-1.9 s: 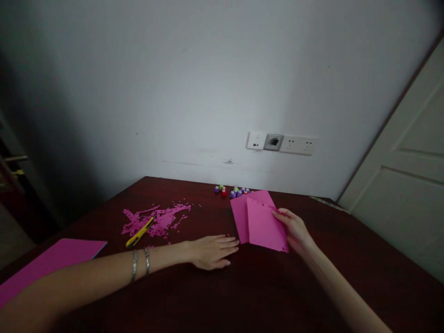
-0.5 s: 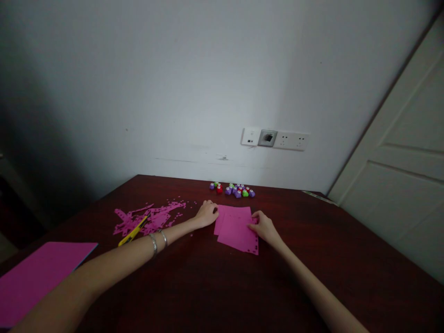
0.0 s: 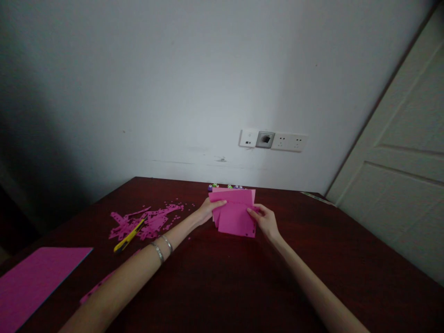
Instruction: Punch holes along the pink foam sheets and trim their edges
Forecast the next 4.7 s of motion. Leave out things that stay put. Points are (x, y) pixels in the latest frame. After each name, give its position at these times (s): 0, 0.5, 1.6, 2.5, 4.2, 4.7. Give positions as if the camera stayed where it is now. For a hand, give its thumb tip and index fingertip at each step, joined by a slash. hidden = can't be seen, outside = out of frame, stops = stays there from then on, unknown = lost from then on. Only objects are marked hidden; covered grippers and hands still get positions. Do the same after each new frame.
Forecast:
pink sheet with punched edges: (237, 216) (237, 213) (238, 208) (232, 232) stops
stack of small pink sheets: (229, 196) (238, 202) hidden hidden hidden hidden
yellow utility knife: (130, 236) (130, 236) (130, 236) (130, 236) (174, 204) (236, 224)
left hand: (226, 201)/(227, 197) (232, 207)/(231, 202) (221, 205)/(225, 202) (217, 230)/(219, 208) (172, 211)/(170, 210) (240, 230)/(240, 228)
right hand: (248, 209)/(249, 208) (246, 215)/(248, 207) (250, 214)/(247, 209) (245, 235)/(248, 219) (243, 228)/(238, 225) (233, 236)/(231, 222)

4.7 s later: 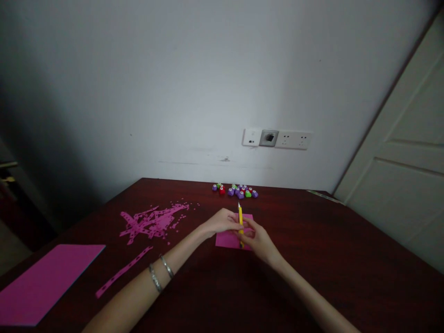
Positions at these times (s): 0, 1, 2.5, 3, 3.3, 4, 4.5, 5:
pink sheet with punched edges: (234, 232) (236, 230) (237, 268) (240, 276) (240, 279) stops
yellow utility knife: (241, 223) (257, 225) (263, 236) (286, 265) (280, 273) (270, 273) (268, 275) (265, 273)
left hand: (245, 228)/(245, 227) (225, 225)/(223, 220) (237, 277)/(247, 255) (243, 284)/(249, 259) (243, 288)/(250, 259) (243, 292)/(252, 259) (242, 294)/(258, 258) (244, 298)/(252, 259)
right hand: (237, 235)/(236, 220) (253, 228)/(254, 223) (259, 245)/(259, 242) (285, 270)/(280, 260) (280, 278)/(278, 268) (273, 281)/(266, 267) (271, 283)/(264, 268) (267, 284)/(259, 266)

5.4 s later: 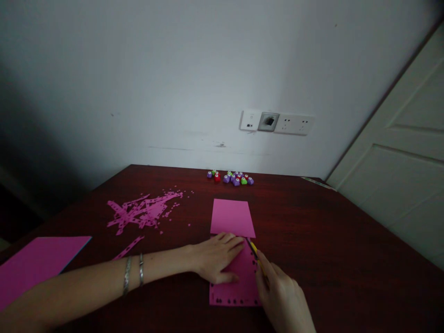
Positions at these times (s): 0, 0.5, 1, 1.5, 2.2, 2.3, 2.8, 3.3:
right hand: (261, 269)/(254, 249) (261, 270)/(254, 250) (262, 270)/(254, 250) (259, 267)/(255, 249) (259, 270)/(255, 251) (259, 270)/(255, 251) (261, 274)/(255, 254) (265, 282)/(257, 260)

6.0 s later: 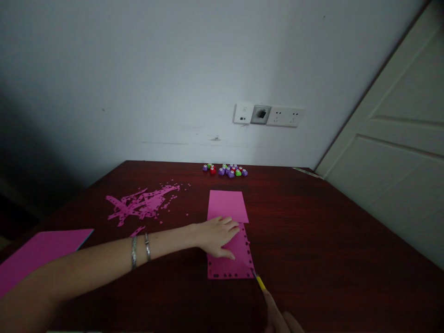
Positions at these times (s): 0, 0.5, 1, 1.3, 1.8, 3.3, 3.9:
pink sheet with punched edges: (230, 249) (229, 261) (236, 269) (233, 257) (231, 250) (236, 250) (236, 250)
yellow utility knife: hidden hidden (296, 267) (287, 261) (269, 254) (257, 240) (256, 238)
left hand: (236, 261)/(242, 231) (240, 250)/(252, 244) (240, 248)/(237, 239) (234, 240)/(233, 230) (232, 249)/(235, 230) (240, 266)/(247, 232) (240, 265)/(249, 230)

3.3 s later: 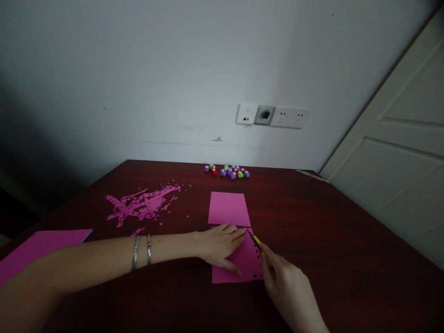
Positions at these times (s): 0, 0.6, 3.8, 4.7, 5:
pink sheet with punched edges: (237, 254) (237, 254) (242, 274) (243, 267) (243, 267)
yellow utility knife: (259, 245) (257, 243) (278, 274) (259, 249) (259, 250)
left hand: (241, 272)/(249, 236) (241, 270)/(251, 234) (238, 283)/(240, 246) (244, 279)/(250, 247) (245, 280)/(250, 243)
right hand: (267, 259)/(259, 245) (263, 261)/(256, 245) (294, 304)/(276, 280) (270, 271)/(261, 253) (268, 272)/(259, 254)

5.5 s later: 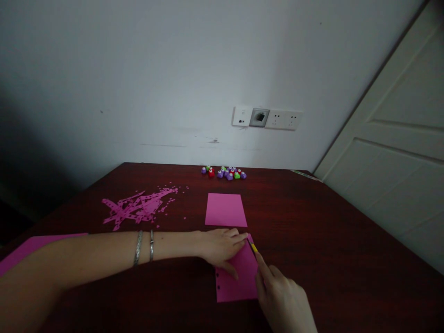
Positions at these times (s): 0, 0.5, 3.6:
left hand: (239, 277)/(249, 241) (241, 276)/(249, 240) (255, 219)/(253, 224)

